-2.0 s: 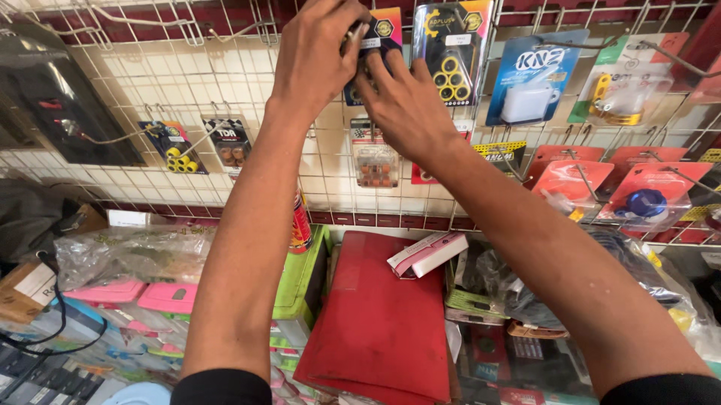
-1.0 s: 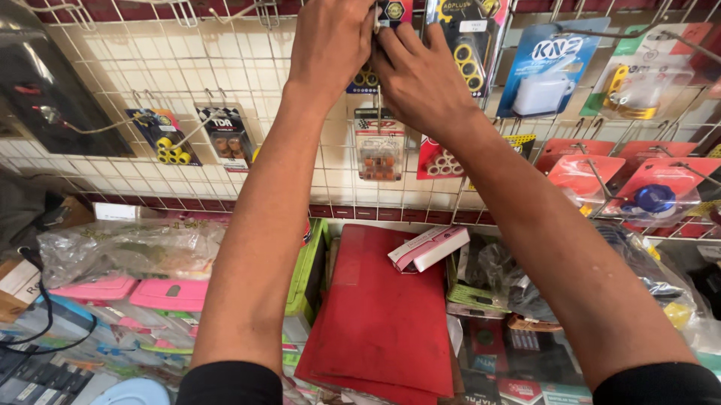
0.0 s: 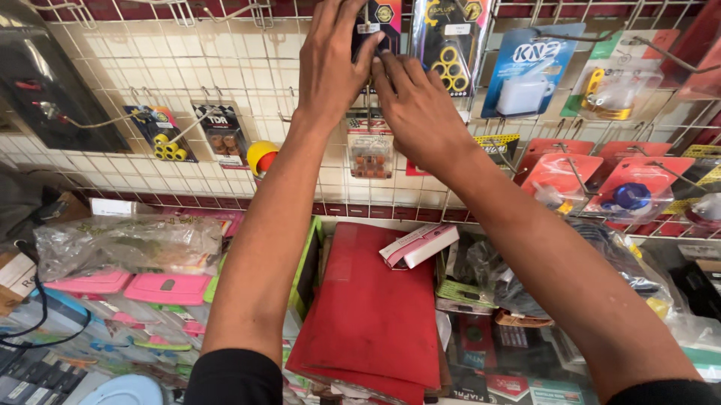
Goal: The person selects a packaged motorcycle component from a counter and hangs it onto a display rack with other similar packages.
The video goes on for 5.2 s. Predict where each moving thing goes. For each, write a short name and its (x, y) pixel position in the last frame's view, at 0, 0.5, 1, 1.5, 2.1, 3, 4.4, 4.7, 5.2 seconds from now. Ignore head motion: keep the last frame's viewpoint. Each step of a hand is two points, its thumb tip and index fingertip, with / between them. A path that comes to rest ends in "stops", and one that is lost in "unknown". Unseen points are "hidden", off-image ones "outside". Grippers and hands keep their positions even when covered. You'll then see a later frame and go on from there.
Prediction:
left hand: (379, 35)/outside (379, 90)/(371, 43) (365, 95)/(377, 48) (357, 97)/(374, 51) (339, 101)/(369, 51) (367, 236)/(366, 192) outside outside unknown
right hand: (408, 113)/(381, 59) (473, 81)/(437, 61) (462, 81)/(436, 68) (455, 82)/(434, 69) (468, 94)/(447, 66) (413, 264)/(403, 222) outside outside outside

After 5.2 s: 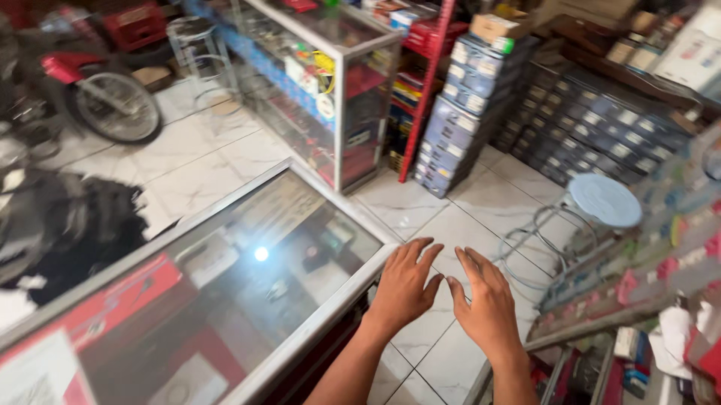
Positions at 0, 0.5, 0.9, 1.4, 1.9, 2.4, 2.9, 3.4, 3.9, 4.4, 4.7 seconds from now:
left hand: (438, 278)/(439, 245) (409, 317)/(401, 283) (367, 394)/(354, 355) outside outside outside unknown
right hand: (450, 279)/(459, 248) (423, 313)/(424, 278) (377, 375)/(372, 337) outside outside outside unknown

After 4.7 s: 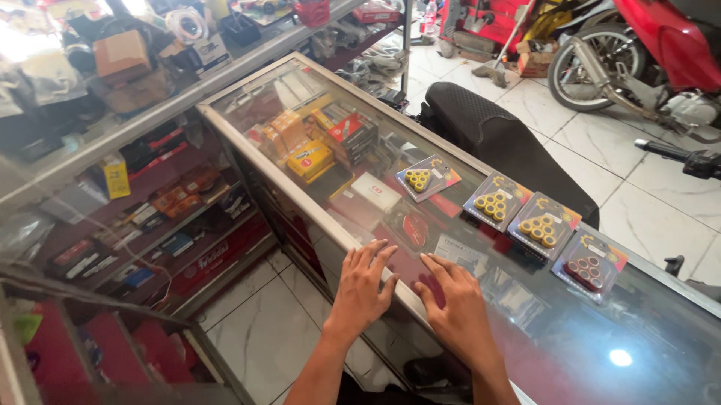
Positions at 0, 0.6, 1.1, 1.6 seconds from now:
left hand: (396, 277)/(394, 246) (382, 219)/(386, 192) (366, 189)/(373, 162) (360, 185)/(369, 159)
right hand: (419, 287)/(424, 256) (396, 228)/(409, 203) (378, 195)/(394, 174) (369, 194)/(388, 176)

